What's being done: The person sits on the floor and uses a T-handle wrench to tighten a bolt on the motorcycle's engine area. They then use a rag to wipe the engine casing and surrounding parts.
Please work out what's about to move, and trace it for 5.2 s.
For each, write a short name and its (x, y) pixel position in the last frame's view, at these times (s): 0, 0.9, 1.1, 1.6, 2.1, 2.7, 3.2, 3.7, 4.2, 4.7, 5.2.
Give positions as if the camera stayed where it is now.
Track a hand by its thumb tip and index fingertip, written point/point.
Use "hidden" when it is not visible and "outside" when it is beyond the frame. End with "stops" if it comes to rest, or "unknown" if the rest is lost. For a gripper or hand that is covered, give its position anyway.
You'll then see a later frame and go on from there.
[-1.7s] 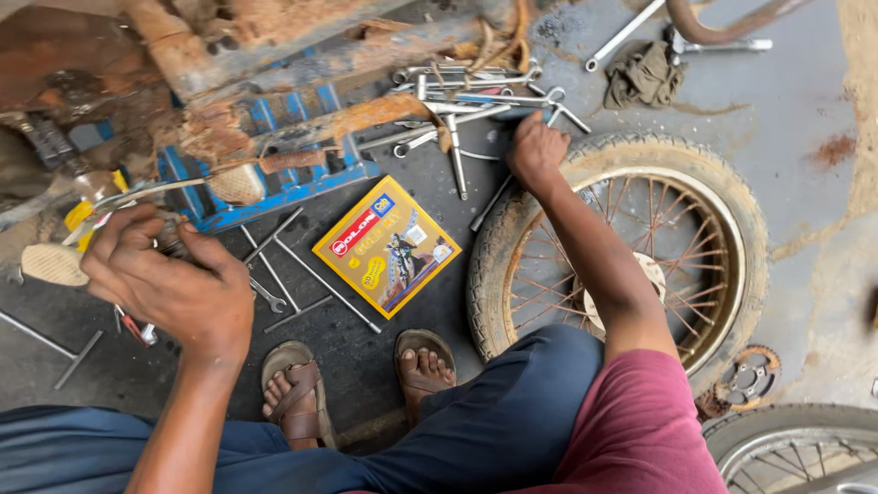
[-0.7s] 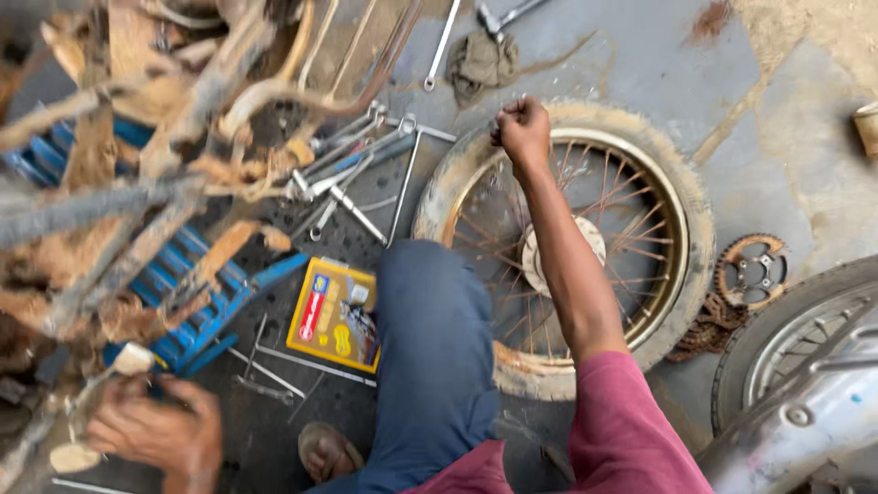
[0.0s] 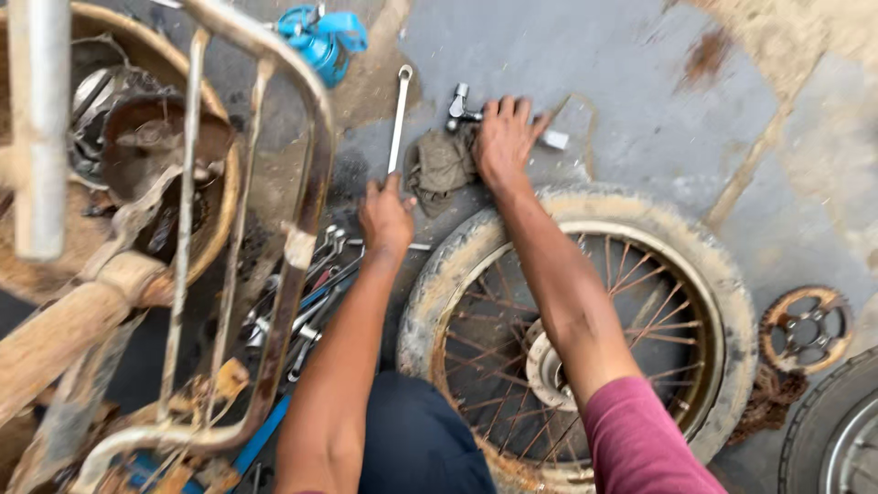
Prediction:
dirty grey-brown rag: (442, 165) (442, 165) (442, 165) (438, 152) (351, 384) outside outside outside outside outside outside
long silver ring spanner: (399, 123) (286, 344) hidden hidden hidden hidden hidden hidden hidden hidden hidden
chrome socket wrench handle: (505, 122) (306, 305) (308, 306) (338, 310) stops
yellow plastic parts packet: outside outside outside outside outside outside outside outside outside outside (203, 478)
left hand: (407, 199)/(396, 173) (267, 338)/(247, 334) (316, 394)/(296, 384) outside outside outside outside outside outside outside outside
right hand: (484, 126)/(489, 106) (329, 298)/(311, 291) (326, 302)/(308, 294) (420, 190)/(420, 174) (408, 394)/(425, 398) outside/(308, 468) (327, 492)/(312, 474) outside/(270, 488) outside outside outside

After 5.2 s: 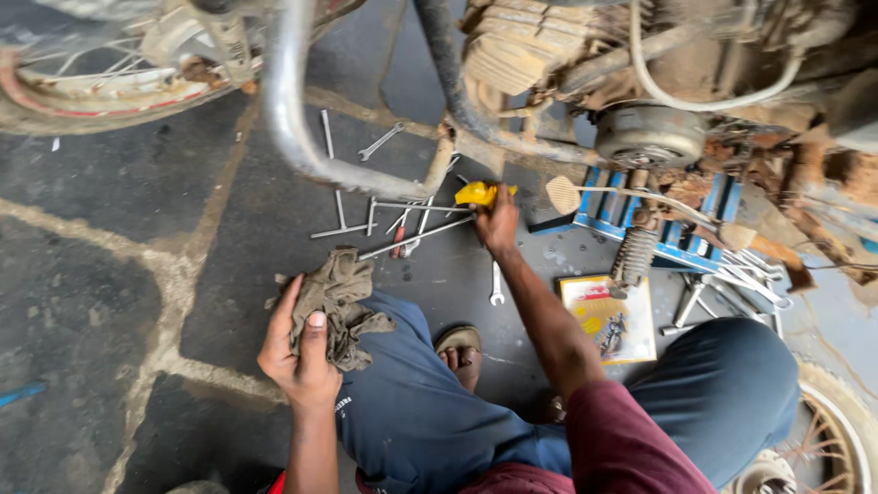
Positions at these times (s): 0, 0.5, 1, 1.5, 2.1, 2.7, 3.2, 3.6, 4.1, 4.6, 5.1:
dirty grey-brown rag: (340, 302) (455, 310) (452, 289) (373, 313) (326, 317) (325, 310) (403, 260) (634, 308) (632, 354) (631, 381) (640, 389)
yellow plastic parts packet: (481, 195) (491, 216) (540, 131) (540, 131) (540, 131) (540, 131) (540, 131) (540, 131) (540, 131) hidden hidden
steel T-handle wrench: (418, 207) (418, 207) (418, 207) (418, 207) (392, 204) hidden hidden hidden hidden hidden hidden
slim T-handle wrench: (418, 236) (410, 238) (410, 238) (410, 238) (410, 238) (455, 209) hidden hidden hidden hidden hidden
silver open-end spanner: (497, 281) (497, 281) (496, 256) hidden hidden hidden hidden hidden hidden hidden hidden
left hand: (317, 313)/(296, 279) (362, 287)/(342, 253) (351, 283)/(332, 249) (312, 311)/(290, 279) (301, 316)/(280, 284) (296, 321)/(274, 290) (334, 272)/(320, 241) (476, 219)/(474, 225) (551, 294)/(550, 293) (521, 279)/(513, 287) (550, 289)/(509, 259)
right hand: (471, 198)/(488, 179) (490, 202)/(484, 190) (486, 268)/(502, 243) (431, 242)/(439, 223) (428, 211)/(422, 201) (413, 214)/(402, 199) (402, 215)/(407, 197) (514, 266)/(506, 247) (533, 319)/(552, 303) (512, 343)/(502, 334) (579, 368)/(571, 366)

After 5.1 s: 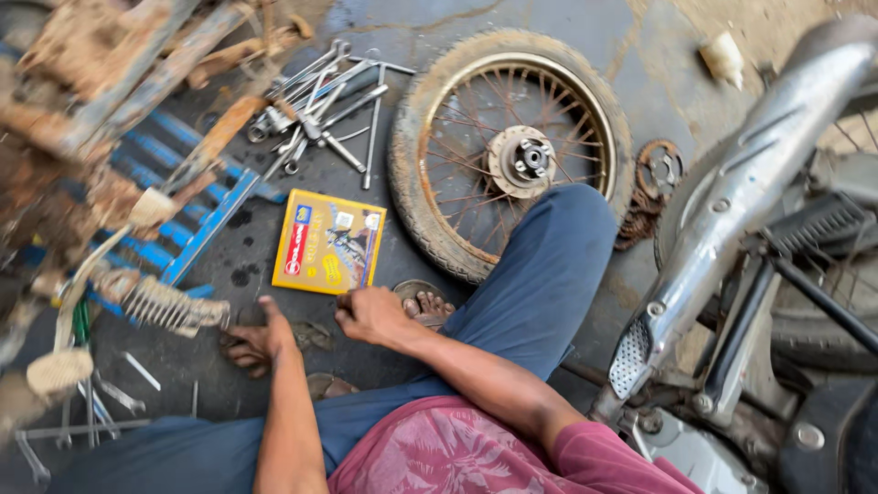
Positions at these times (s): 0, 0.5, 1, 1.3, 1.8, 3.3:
dirty grey-brown rag: (307, 336) (321, 300) (321, 300) (321, 300) (321, 300) hidden
yellow chain kit box: (329, 243) (330, 247) (339, 248) (347, 241) (347, 246) (332, 255)
left hand: (267, 294)/(220, 328) (370, 267)/(285, 233) (338, 244)/(303, 250) (343, 248)/(296, 244) (325, 248)/(315, 248) (294, 381)/(272, 385)
right hand: (337, 314)/(341, 312) (515, 201)/(504, 209) (468, 243)/(474, 244) (470, 244)/(476, 242) (383, 313)/(383, 263) (399, 188)/(389, 194)

